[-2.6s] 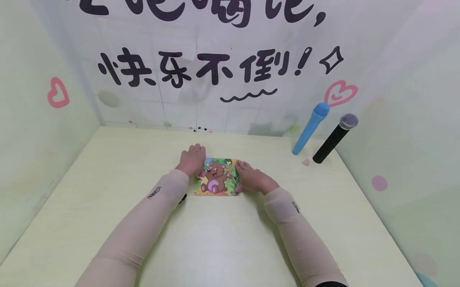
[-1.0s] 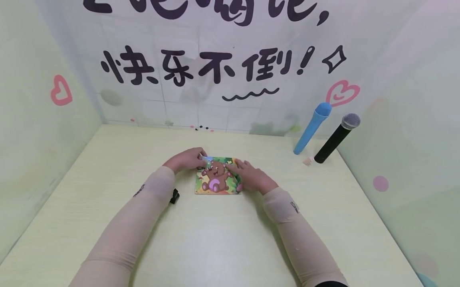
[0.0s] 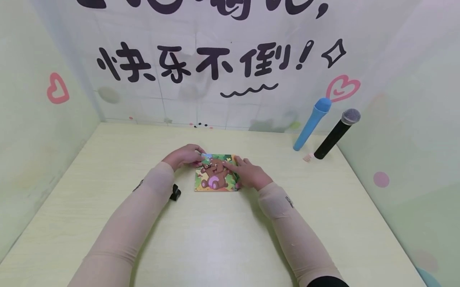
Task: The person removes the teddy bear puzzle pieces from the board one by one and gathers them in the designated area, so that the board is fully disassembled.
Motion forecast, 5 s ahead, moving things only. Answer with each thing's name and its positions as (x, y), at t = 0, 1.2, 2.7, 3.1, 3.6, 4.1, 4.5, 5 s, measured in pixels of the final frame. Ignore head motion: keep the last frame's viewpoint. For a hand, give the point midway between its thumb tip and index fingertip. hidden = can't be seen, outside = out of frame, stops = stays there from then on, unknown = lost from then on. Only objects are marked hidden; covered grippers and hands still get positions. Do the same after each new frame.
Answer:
blue sky and green tree corner puzzle piece: (206, 158) (203, 157) (179, 154) (177, 157) stops
left hand: (205, 157) (200, 155) (177, 151) (175, 154) (173, 156) (173, 156) (174, 155) (191, 153)

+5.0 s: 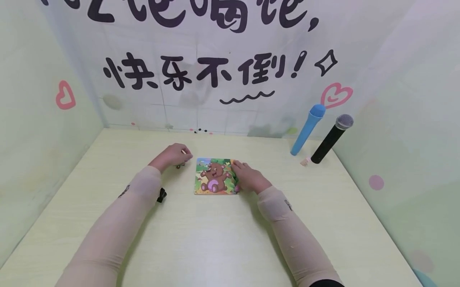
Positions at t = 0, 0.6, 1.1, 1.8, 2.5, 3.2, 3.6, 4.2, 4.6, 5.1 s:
brown bear head and green puzzle piece: (216, 163) (216, 163) (216, 163) (216, 163) (217, 162) (217, 162) (216, 162) (208, 161) (202, 158) (196, 157)
left hand: (191, 156) (200, 161) (205, 166) (210, 165) (213, 162) (216, 160) (213, 159) (203, 158) (197, 155) (191, 153)

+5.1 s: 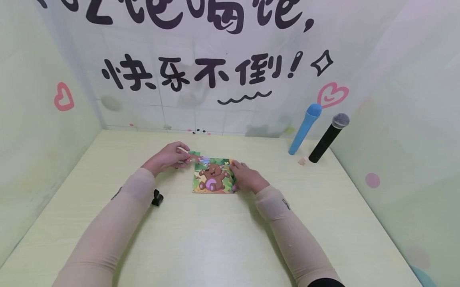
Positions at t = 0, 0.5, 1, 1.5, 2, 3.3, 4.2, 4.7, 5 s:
brown bear head and green puzzle piece: (194, 157) (186, 154) (174, 154) (162, 152) (152, 157) stops
left hand: (189, 153) (181, 152) (169, 152) (157, 149) (147, 154) (145, 156) (144, 159) (151, 156) (163, 154)

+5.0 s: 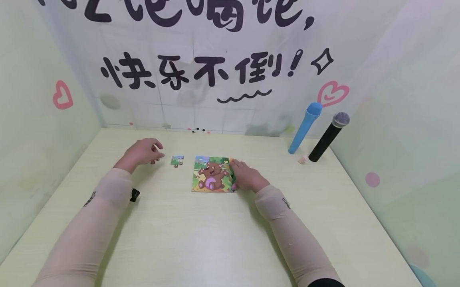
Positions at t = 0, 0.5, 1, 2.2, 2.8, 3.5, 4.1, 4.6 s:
left hand: (162, 153) (181, 152) (201, 156) (220, 158) (221, 156) (222, 156) (223, 156) (226, 160)

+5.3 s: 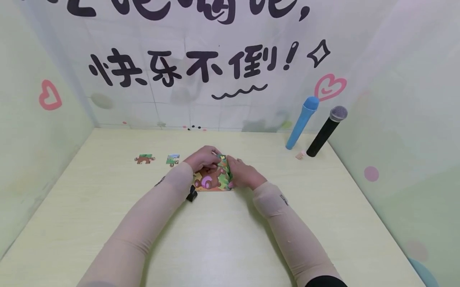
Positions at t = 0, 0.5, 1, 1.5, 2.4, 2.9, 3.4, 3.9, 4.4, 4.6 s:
green and orange corner puzzle piece: (223, 159) (222, 159) (220, 156) (214, 153) (205, 153) (193, 152) (175, 150) (159, 149) (142, 148) (134, 149)
left hand: (222, 160) (221, 158) (218, 153) (212, 151) (204, 151) (192, 148) (174, 146) (155, 145) (139, 143) (131, 144)

